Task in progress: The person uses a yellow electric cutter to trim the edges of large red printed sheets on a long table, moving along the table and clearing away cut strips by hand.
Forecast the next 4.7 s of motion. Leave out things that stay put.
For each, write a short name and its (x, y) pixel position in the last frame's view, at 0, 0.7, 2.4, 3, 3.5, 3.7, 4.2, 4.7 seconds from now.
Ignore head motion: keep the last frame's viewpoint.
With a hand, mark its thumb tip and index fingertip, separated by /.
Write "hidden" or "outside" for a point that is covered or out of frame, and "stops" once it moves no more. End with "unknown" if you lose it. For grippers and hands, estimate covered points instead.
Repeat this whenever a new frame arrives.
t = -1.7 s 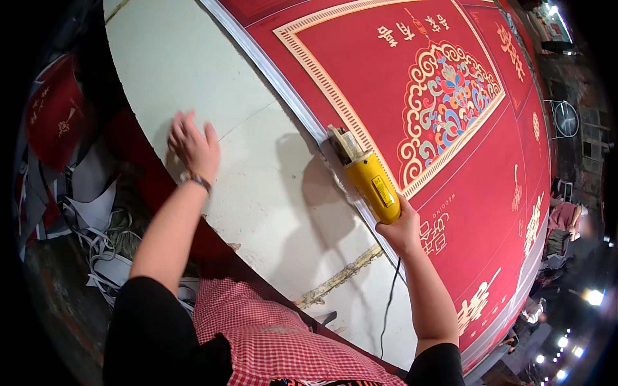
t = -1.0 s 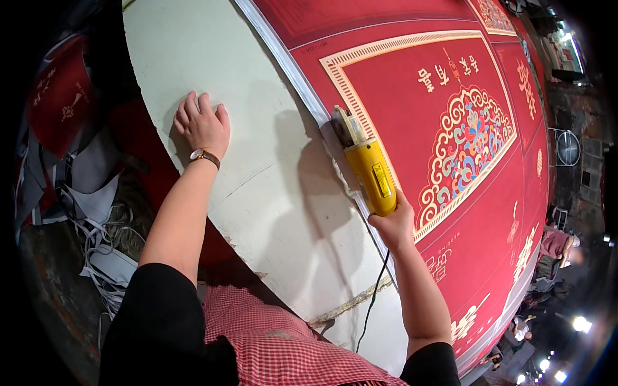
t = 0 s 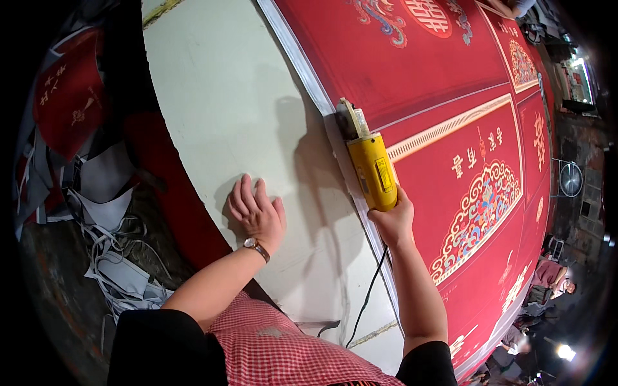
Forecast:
yellow electric cutter: (370, 164) (337, 88) outside outside outside outside outside outside
left hand: (275, 201)/(260, 181) (208, 45)/(198, 33) outside outside outside outside outside outside
right hand: (372, 211)/(383, 186) (337, 130)/(350, 109) outside outside outside outside outside outside

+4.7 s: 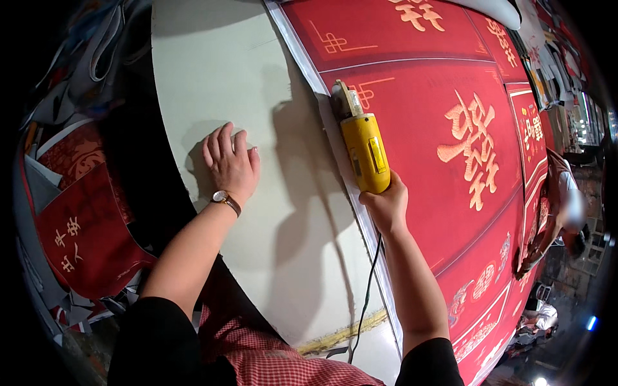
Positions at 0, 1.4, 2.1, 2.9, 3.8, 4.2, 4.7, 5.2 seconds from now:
yellow electric cutter: (363, 145) (374, 254) (346, 353) (320, 381) (240, 310) (254, 274) (268, 128) (276, 120)
long grey-white edge strip: (369, 234) (369, 234) (369, 234) (369, 234) (331, 299) (316, 215) (305, 201) (305, 201)
left hand: (251, 149)/(243, 131) (247, 151)/(236, 134) (259, 136)/(242, 120) (269, 142)/(248, 124) (356, 166)/(360, 168) (197, 127)/(233, 122) (260, 35)/(282, 27) (311, 44)/(330, 27)
right hand: (364, 193)/(373, 171) (356, 296)/(358, 274) (305, 365)/(321, 352) (272, 384)/(295, 382) (179, 319)/(209, 321) (189, 289)/(217, 286) (213, 140)/(234, 150) (223, 126)/(244, 138)

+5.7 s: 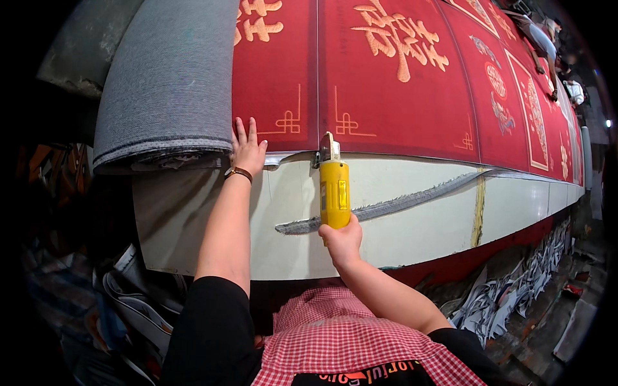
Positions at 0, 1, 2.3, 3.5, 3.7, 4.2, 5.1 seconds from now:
yellow electric cutter: (333, 187) (331, 117) (328, 31) outside outside (401, 118) (480, 268)
left hand: (264, 142)/(252, 118) (257, 107)/(235, 96) (256, 115)/(233, 100) (257, 121)/(234, 103) (256, 124)/(234, 106) (253, 117)/(231, 101) (375, 140)/(373, 146)
right hand: (321, 227)/(334, 215) (318, 158)/(329, 151) (317, 59)/(324, 57) (316, 11)/(322, 13) (321, 4)/(321, 6) (401, 161)/(388, 151) (455, 291)/(453, 278)

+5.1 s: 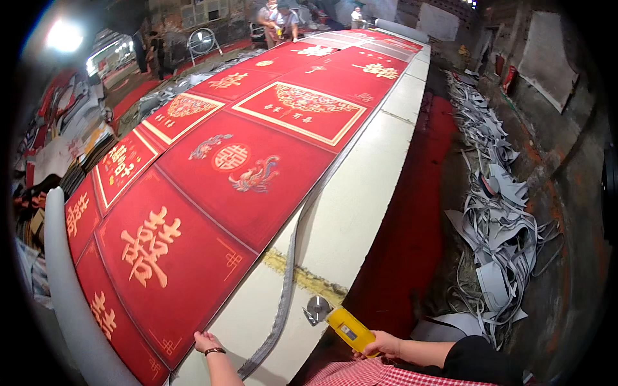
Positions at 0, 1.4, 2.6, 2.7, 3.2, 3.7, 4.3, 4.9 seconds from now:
yellow electric cutter: (346, 327) (204, 291) (204, 291) (204, 291) (204, 291) (204, 291) (204, 291) hidden
long grey-white edge strip: (290, 270) (290, 270) (500, 190) (549, 222) (538, 273) (488, 281) (433, 290) (398, 318)
left hand: (199, 329)/(203, 332) (251, 381)/(248, 377) (354, 343)/(352, 337) (370, 341)/(368, 335) (458, 325)/(457, 321) (374, 360)/(367, 356) outside/(332, 385) outside
right hand: (363, 352)/(352, 344) (227, 312)/(227, 303) (517, 242)/(517, 243) (550, 310)/(549, 313) (523, 344)/(530, 337) (532, 290)/(531, 283) (387, 349)/(386, 348) (355, 342)/(357, 337)

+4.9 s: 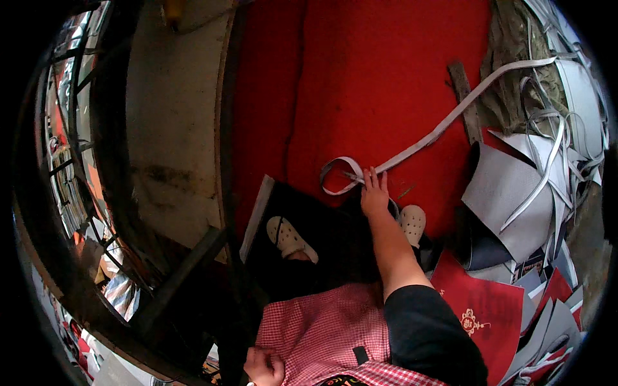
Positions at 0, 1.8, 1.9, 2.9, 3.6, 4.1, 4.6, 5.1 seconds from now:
left hand: (272, 357)/(269, 353) (137, 326)/(140, 323) (136, 325)/(138, 322) (137, 375)/(148, 369) (194, 384)/(191, 366) (177, 376)/(181, 372) (149, 362)/(116, 338) (124, 331)/(92, 281)
right hand: (363, 190)/(367, 177) (103, 307)/(111, 296) (99, 307)/(107, 297) unknown

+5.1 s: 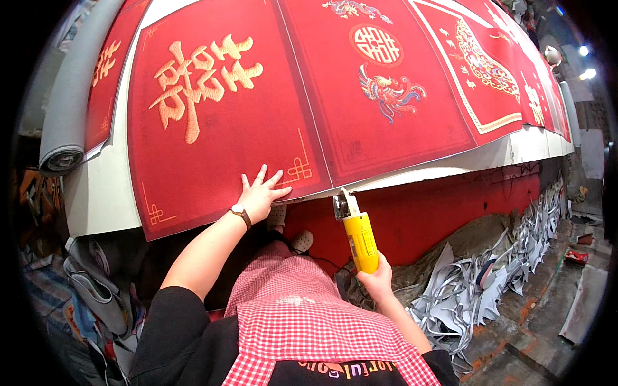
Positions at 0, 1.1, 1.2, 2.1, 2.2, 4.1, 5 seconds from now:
yellow electric cutter: (358, 235) (344, 180) (342, 176) (319, 95) (317, 92) outside (475, 185)
left hand: (262, 204)/(287, 190) (254, 155)/(255, 131) (249, 143)/(249, 120) (236, 74)/(222, 66) (236, 73)/(222, 63) (233, 80)/(220, 68) (420, 140)/(416, 119)
right hand: (358, 271)/(368, 249) (343, 217)/(351, 198) (341, 212)/(349, 193) (316, 126)/(324, 111) (314, 120)/(323, 106) (292, 10)/(286, 11) (480, 214)/(476, 201)

